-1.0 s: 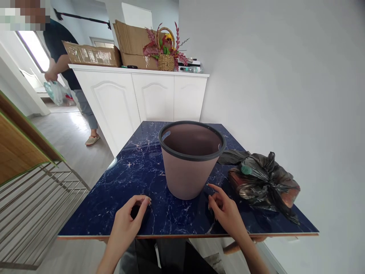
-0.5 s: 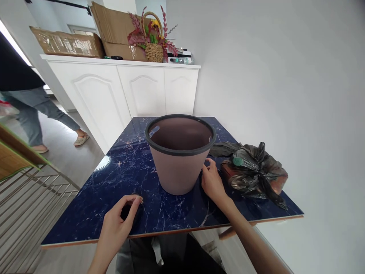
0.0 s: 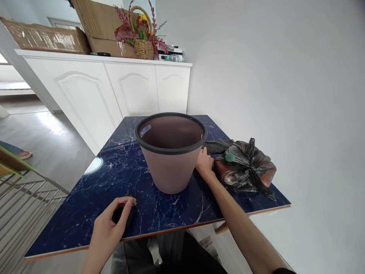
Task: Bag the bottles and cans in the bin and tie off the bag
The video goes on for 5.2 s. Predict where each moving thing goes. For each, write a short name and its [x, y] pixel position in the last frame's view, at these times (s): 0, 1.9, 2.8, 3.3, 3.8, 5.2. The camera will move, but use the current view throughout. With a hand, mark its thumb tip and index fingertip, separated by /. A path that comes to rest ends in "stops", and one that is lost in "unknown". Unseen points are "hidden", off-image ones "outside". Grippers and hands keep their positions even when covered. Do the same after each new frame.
black bin liner: [216, 147] [122, 217] [96, 215] [80, 235] [95, 235] hidden
left hand: [133, 203]/[133, 202] [112, 231]/[125, 220] [80, 223]/[79, 242] unknown
right hand: [194, 158]/[198, 153] outside/[103, 242] [137, 245]/[133, 205] [140, 233]/[140, 241] [165, 205]/[166, 224] [181, 225]/[179, 207]

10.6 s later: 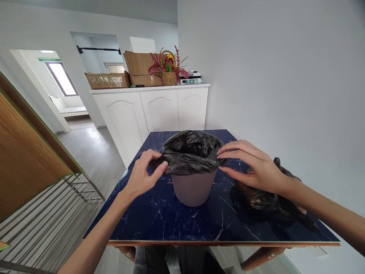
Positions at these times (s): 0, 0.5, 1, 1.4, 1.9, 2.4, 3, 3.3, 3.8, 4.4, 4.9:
mauve plastic waste bin: [194, 172] [194, 172] [192, 170] [203, 155] [238, 146] [243, 143] stops
black bin liner: [192, 154] [193, 164] [192, 163] [204, 147] [239, 137] [246, 136] stops
left hand: [163, 161]/[161, 162] [173, 193]/[168, 191] [187, 189]/[169, 151] [175, 194]/[168, 168] [172, 186]/[169, 173] [171, 185]/[169, 173] [164, 170]/[161, 163] stops
right hand: [224, 167]/[220, 161] [226, 185]/[224, 185] [203, 177]/[203, 165] [206, 155]/[214, 149] [236, 138]/[241, 131] [188, 191]/[185, 178] [185, 175]/[185, 168] [186, 176]/[185, 169] [186, 176]/[185, 169] [187, 177]/[185, 169] [247, 200]/[238, 185]

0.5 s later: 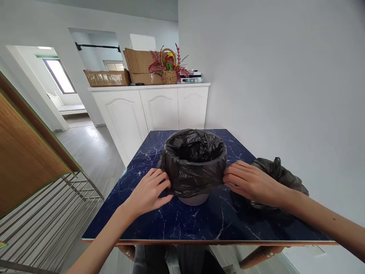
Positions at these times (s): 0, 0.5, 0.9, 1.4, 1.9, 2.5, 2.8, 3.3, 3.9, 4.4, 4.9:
mauve plastic waste bin: [194, 169] [193, 169] [204, 154] [239, 145] [244, 142] stops
black bin liner: [194, 163] [193, 162] [205, 146] [240, 137] [247, 135] stops
translucent black garbage bag: [277, 183] [277, 183] [277, 183] [277, 183] [277, 183] [277, 183] [277, 183] [277, 183] [277, 183] [277, 183] [270, 191]
left hand: [173, 192]/[169, 191] [188, 188]/[169, 150] [175, 193]/[168, 167] [172, 186]/[169, 172] [171, 184]/[169, 172] [163, 169]/[161, 162] [163, 169]/[161, 162] [163, 170]/[161, 163] [163, 170]/[161, 164] [162, 171]/[161, 164] [161, 173]/[161, 166]
right hand: [227, 184]/[225, 184] [204, 176]/[204, 164] [207, 154]/[215, 148] [236, 137]/[241, 130] [189, 190]/[185, 177] [185, 174]/[185, 168] [186, 175]/[185, 168] [186, 176]/[185, 168] [187, 176]/[185, 169] [248, 199]/[239, 184] [289, 198]/[289, 194]

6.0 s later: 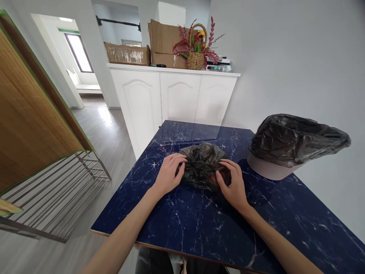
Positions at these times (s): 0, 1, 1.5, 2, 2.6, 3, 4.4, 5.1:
translucent black garbage bag: [202, 165] [203, 167] [204, 184] [204, 179] [203, 178] [202, 181] stops
orange soda can: hidden hidden [183, 159] [184, 155] [178, 156] [166, 161] [144, 158] [145, 156]
left hand: [183, 165]/[187, 161] [172, 160]/[170, 172] [171, 172]/[172, 158] [179, 156]/[174, 149] [182, 163]/[181, 158] [168, 167]/[161, 158] [155, 165]/[141, 156] [181, 181]/[183, 175]
right hand: [217, 173]/[219, 162] [232, 175]/[230, 179] [240, 206]/[234, 204] [242, 202]/[238, 184] [243, 199]/[242, 182] [243, 199]/[243, 183] [242, 203]/[240, 185] [223, 189]/[222, 177]

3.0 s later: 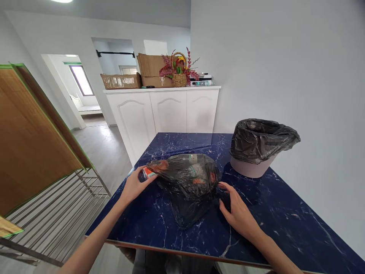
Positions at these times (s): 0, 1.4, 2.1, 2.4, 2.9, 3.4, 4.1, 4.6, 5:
translucent black garbage bag: [187, 186] [185, 187] [184, 187] [187, 186] [187, 182] [185, 181] [186, 181] [190, 178] [189, 179]
orange soda can: [153, 170] [136, 169] [137, 166] stops
clear bottle with teal cap: hidden hidden hidden hidden [182, 173] [129, 175] [126, 168] stops
left hand: [155, 175]/[150, 168] [145, 175]/[134, 168] [166, 187]/[169, 181] [176, 174]/[177, 173] [180, 178]/[175, 170] [124, 169]/[110, 177] [126, 162]/[113, 162] [184, 183]/[185, 178] [201, 187]/[193, 178]
right hand: [221, 198]/[219, 183] [220, 202]/[217, 185] [201, 190]/[199, 179] [203, 178]/[203, 179] [215, 168]/[215, 169] [214, 170]/[214, 171] [214, 170]/[215, 171] [212, 170]/[214, 164] [210, 170]/[211, 159]

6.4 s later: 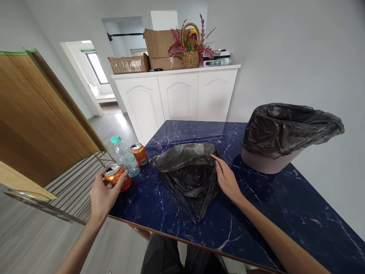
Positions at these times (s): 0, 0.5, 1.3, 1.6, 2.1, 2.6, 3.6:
translucent black garbage bag: [189, 177] [190, 177] [194, 172] [196, 172] [198, 174] [204, 180] [194, 183]
clear bottle with teal cap: [192, 149] [192, 149] [197, 147] [192, 149] [192, 154] [148, 111] [150, 145]
left hand: [126, 173]/[111, 170] [158, 185]/[160, 179] [187, 156]/[185, 148] [187, 151]/[175, 151] [189, 156]/[182, 143] [146, 104]/[139, 98] [155, 127]/[150, 119]
right hand: [216, 163]/[210, 155] [216, 163]/[210, 155] [224, 158]/[217, 150] [227, 157]/[219, 152] [234, 156]/[227, 153] [235, 157]/[228, 158] [216, 172]/[209, 164]

